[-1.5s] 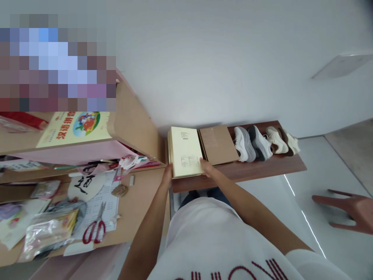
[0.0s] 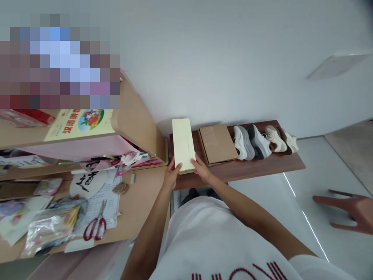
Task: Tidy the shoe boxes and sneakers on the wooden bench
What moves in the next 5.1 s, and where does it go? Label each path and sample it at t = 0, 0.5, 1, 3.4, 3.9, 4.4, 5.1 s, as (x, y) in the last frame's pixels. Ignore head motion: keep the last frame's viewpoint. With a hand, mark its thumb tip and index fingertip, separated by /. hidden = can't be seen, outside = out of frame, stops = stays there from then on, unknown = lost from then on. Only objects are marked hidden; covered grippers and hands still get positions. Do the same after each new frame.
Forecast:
pale yellow shoe box: (184, 145) (187, 148) (192, 148) (184, 148) stops
left hand: (182, 164)/(175, 156) (183, 166)/(179, 160) (181, 167)/(181, 167) (210, 154)/(206, 152) (210, 151)/(208, 151) (207, 151)/(208, 153) (214, 147)/(212, 148)
right hand: (191, 159)/(193, 152) (194, 162)/(195, 156) (200, 160)/(202, 151) (233, 150)/(232, 144) unknown

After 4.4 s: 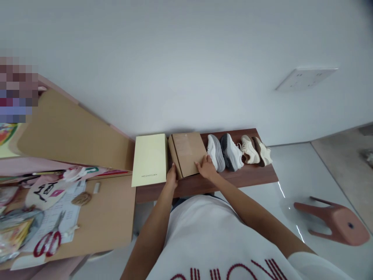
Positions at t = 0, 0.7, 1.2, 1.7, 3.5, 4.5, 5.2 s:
brown cardboard shoe box: (188, 154) (182, 150) (185, 151) (195, 150) (185, 153) stops
white sneaker with gray sole: (216, 152) (216, 152) (216, 152) (216, 152) (216, 152) (215, 152) (211, 147)
left hand: (174, 163)/(178, 165) (175, 162)/(177, 161) (172, 163)/(179, 162) (182, 168)/(183, 170) (181, 177)/(172, 173) (217, 171)/(213, 165) (219, 164)/(218, 161)
right hand: (196, 163)/(204, 156) (187, 163)/(192, 156) (193, 161)/(194, 156) (210, 158)/(210, 152) (203, 165)/(205, 161) (237, 167)/(240, 166) (231, 162)/(232, 161)

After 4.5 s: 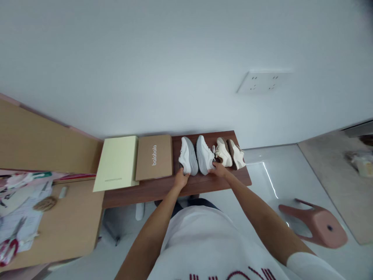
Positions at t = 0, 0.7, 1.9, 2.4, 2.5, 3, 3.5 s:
cream sneaker: (237, 154) (237, 154) (237, 154) (235, 154) (235, 154) (236, 154) (236, 146)
left hand: (188, 175)/(186, 169) (189, 169)/(189, 165) (209, 167)/(211, 159) (221, 169)/(221, 163) (222, 169)/(221, 164) (220, 165)/(221, 164) (226, 159)/(227, 155)
right hand: (208, 171)/(212, 170) (202, 166)/(204, 164) (220, 163)/(218, 159) (242, 163)/(242, 160) (241, 164)/(241, 161) (239, 167)/(239, 165) (236, 160)/(235, 155)

